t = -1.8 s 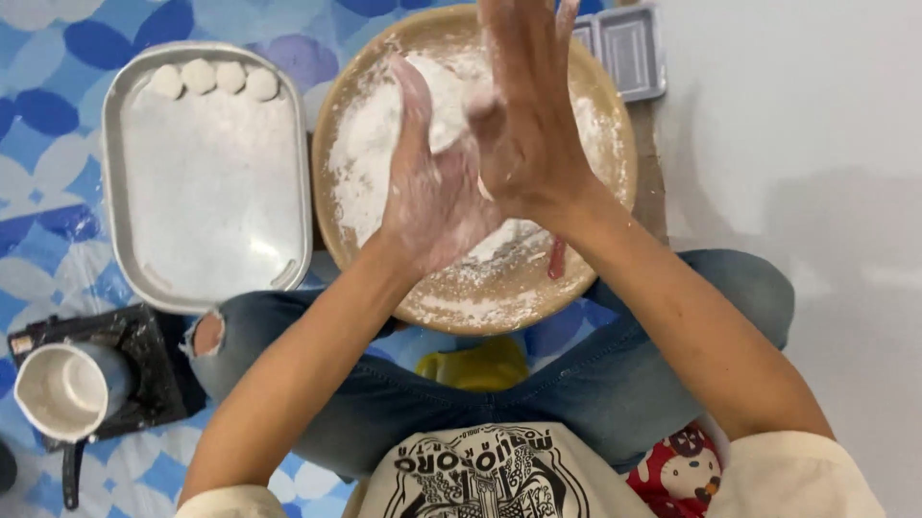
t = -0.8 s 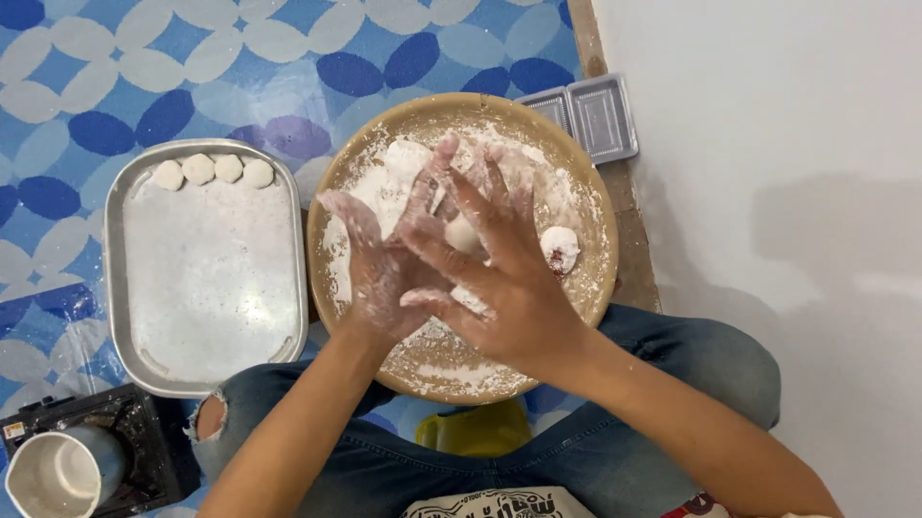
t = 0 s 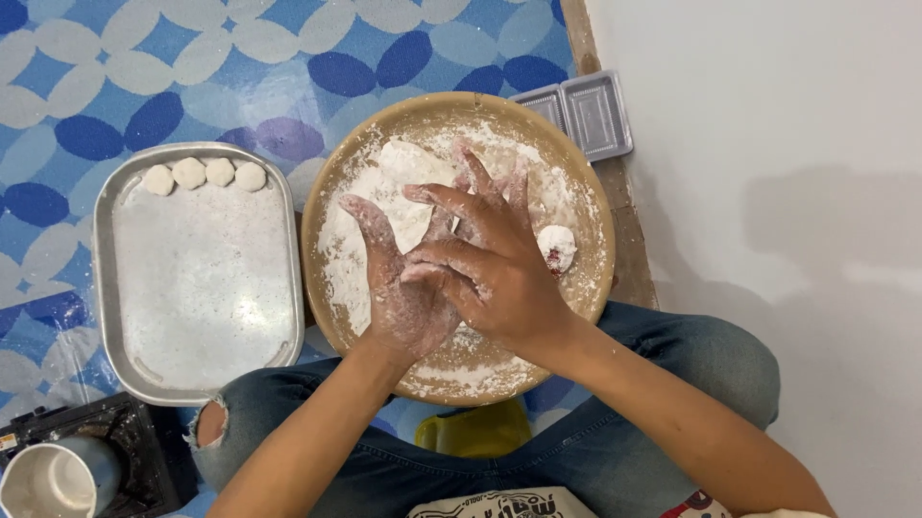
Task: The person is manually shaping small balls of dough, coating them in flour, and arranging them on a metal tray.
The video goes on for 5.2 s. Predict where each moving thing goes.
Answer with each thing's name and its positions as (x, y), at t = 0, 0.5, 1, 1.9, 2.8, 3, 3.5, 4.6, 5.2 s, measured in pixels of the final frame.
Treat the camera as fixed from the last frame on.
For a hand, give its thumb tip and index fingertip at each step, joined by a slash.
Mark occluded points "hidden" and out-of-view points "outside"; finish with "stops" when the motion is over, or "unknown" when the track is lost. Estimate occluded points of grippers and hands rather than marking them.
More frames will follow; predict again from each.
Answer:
small white dough ball: (456, 232) (456, 225) (444, 234) (435, 300) (442, 298) (445, 300) (449, 286) (458, 280) (481, 261)
left hand: (352, 213)/(444, 183) (355, 237)/(421, 161) (351, 188)/(443, 162) (434, 266)/(461, 207) (458, 330)/(460, 203) (438, 322)/(470, 205) (408, 232)/(461, 217) (377, 257)/(448, 189) (392, 215)/(476, 209)
right hand: (418, 274)/(413, 278) (426, 285)/(420, 263) (464, 246)/(471, 201) (439, 327)/(507, 187) (477, 307)/(491, 215) (467, 305)/(526, 201) (464, 298)/(489, 218) (445, 316)/(444, 266) (486, 271)/(480, 232)

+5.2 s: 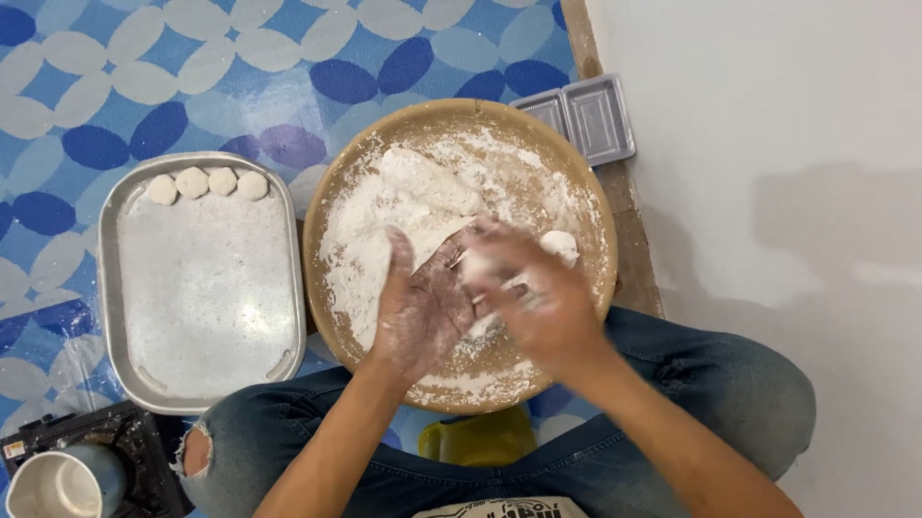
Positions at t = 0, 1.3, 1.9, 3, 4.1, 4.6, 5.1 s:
small white dough ball: (475, 268) hidden hidden (453, 282) (462, 279) (462, 270) (461, 261)
left hand: (387, 225)/(471, 215) (371, 272)/(436, 210) (366, 253)/(472, 236) (346, 250)/(448, 214) (459, 271)/(408, 207) (347, 216)/(424, 192) (368, 216)/(445, 191)
right hand: (481, 277)/(473, 240) (393, 329)/(434, 198) (424, 303)/(442, 170) (460, 284)/(469, 139) (486, 242)/(479, 231) (455, 293)/(423, 268) (467, 279)/(460, 238)

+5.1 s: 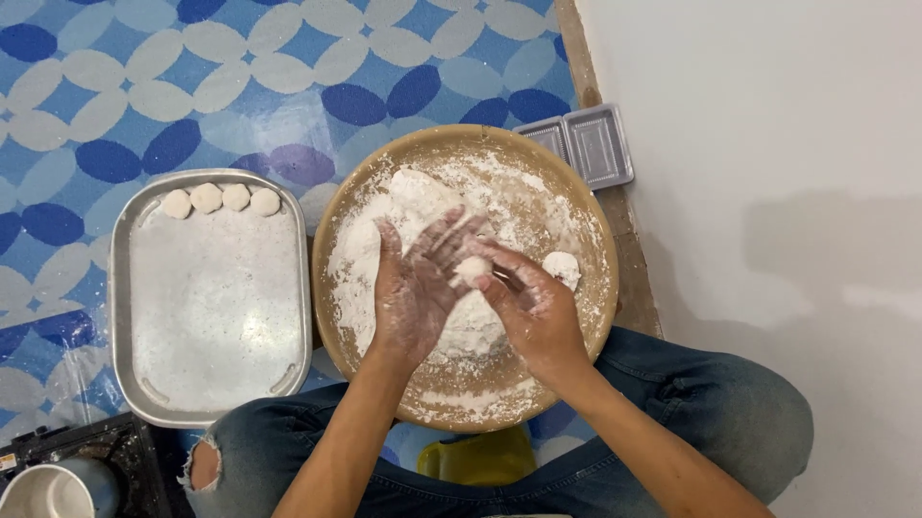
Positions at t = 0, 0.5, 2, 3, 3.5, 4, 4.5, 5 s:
small white dough ball: (473, 270) hidden (494, 290) hidden hidden hidden (369, 282) (373, 286)
left hand: (384, 224)/(456, 203) (422, 299)/(481, 247) (466, 285)/(470, 245) (348, 260)/(342, 246) (361, 298)/(350, 263) (376, 292)/(360, 269) (361, 296)/(360, 263) (373, 302)/(369, 274)
right hand: (478, 288)/(472, 249) (449, 328)/(463, 226) (527, 234)/(530, 164) (594, 237)/(567, 232) (573, 251)/(557, 239) (564, 249)/(551, 238) (552, 262)/(549, 247) (546, 265)/(543, 248)

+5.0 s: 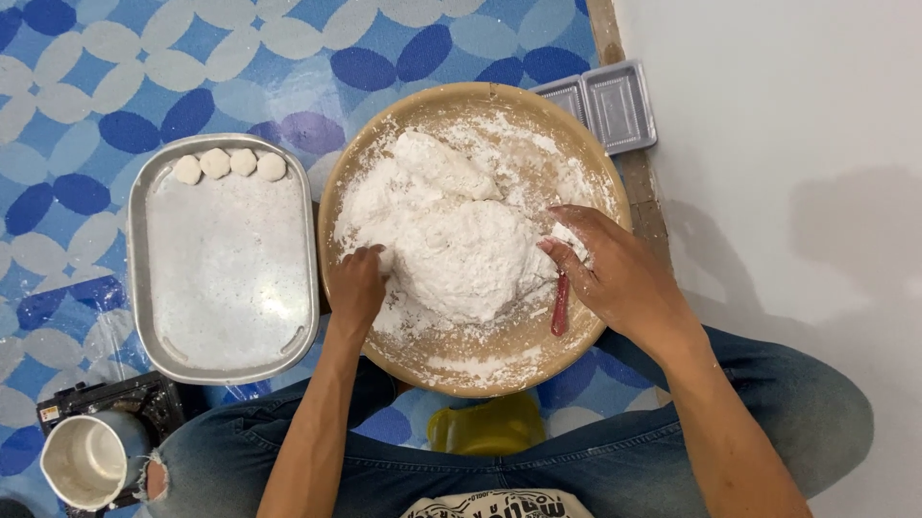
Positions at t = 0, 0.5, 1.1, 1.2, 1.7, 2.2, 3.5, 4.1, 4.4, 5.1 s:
small white dough ball: (385, 259) hidden hidden hidden (476, 241) (487, 268) (484, 246) (483, 243) (487, 239) (489, 264)
left hand: (385, 276)/(380, 247) (373, 269)/(367, 243) (375, 244)/(367, 237) (391, 238)/(376, 226) (482, 271)/(475, 222) (490, 289)/(462, 209) (474, 267)/(466, 243) (469, 260)/(464, 237) (475, 258)/(465, 226) (474, 268)/(467, 243)
right hand: (550, 239)/(551, 222) (551, 247)/(551, 226) (547, 250)/(545, 229) (543, 252)/(542, 229) (487, 233)/(474, 208) (482, 254)/(480, 221) (504, 246)/(503, 231) (502, 253)/(500, 225) (492, 261)/(499, 216) (507, 238)/(516, 219)

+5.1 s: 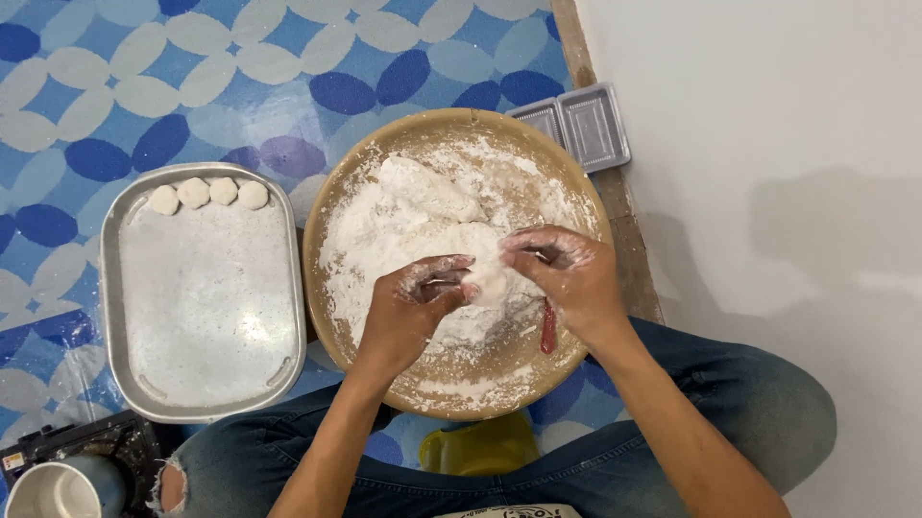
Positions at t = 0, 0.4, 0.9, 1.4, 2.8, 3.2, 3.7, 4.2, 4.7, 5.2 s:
small white dough ball: (487, 285) (475, 273) (475, 269) (471, 262) (469, 270) (474, 264) (470, 263) (475, 274) (475, 276) (482, 268)
left hand: (473, 290)/(464, 266) (464, 275)/(451, 249) (460, 273)/(457, 258) (459, 270)/(452, 248) (471, 277)/(467, 261) (458, 267)/(457, 251) (461, 267)/(456, 254) (463, 276)/(461, 267) (465, 275)/(460, 257) (473, 285)/(468, 263)
right hand: (504, 259)/(511, 241) (493, 275)/(494, 253) (497, 275)/(499, 251) (490, 275)/(494, 237) (486, 266)/(487, 253) (477, 277)/(484, 242) (488, 267)/(493, 236) (485, 280)/(487, 253) (493, 271)/(491, 251) (492, 272)/(500, 224)

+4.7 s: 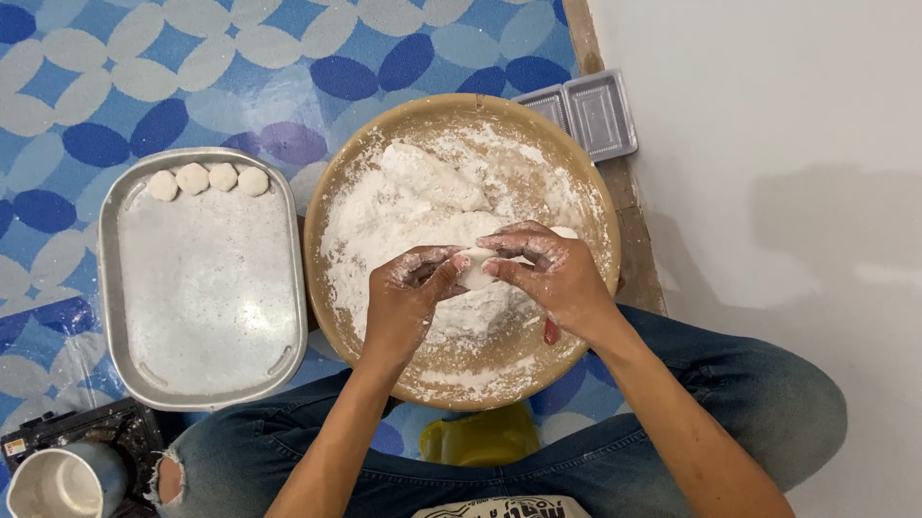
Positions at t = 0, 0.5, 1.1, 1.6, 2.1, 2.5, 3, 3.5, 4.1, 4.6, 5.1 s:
small white dough ball: (475, 268) (482, 260) (474, 249) (444, 250) (251, 194) (192, 241) (150, 221) (151, 211) (128, 223) stops
left hand: (465, 266)/(460, 249) (473, 277)/(467, 255) (474, 276)/(457, 239) (444, 259)/(422, 225) (236, 208)/(221, 175) (177, 246)/(166, 233) (137, 225)/(131, 209) (154, 223)/(150, 216) (121, 223)/(161, 238) (388, 196)/(387, 216) (428, 234)/(453, 202)
right hand: (493, 263)/(491, 243) (492, 263)/(501, 215) (497, 260)/(498, 238) (462, 266)/(466, 233) (270, 208)/(275, 163) (204, 255)/(210, 222) (161, 282)/(185, 262) (463, 302)/(456, 290) (513, 282)/(507, 278) (483, 219)/(476, 208) (468, 224)/(467, 209)

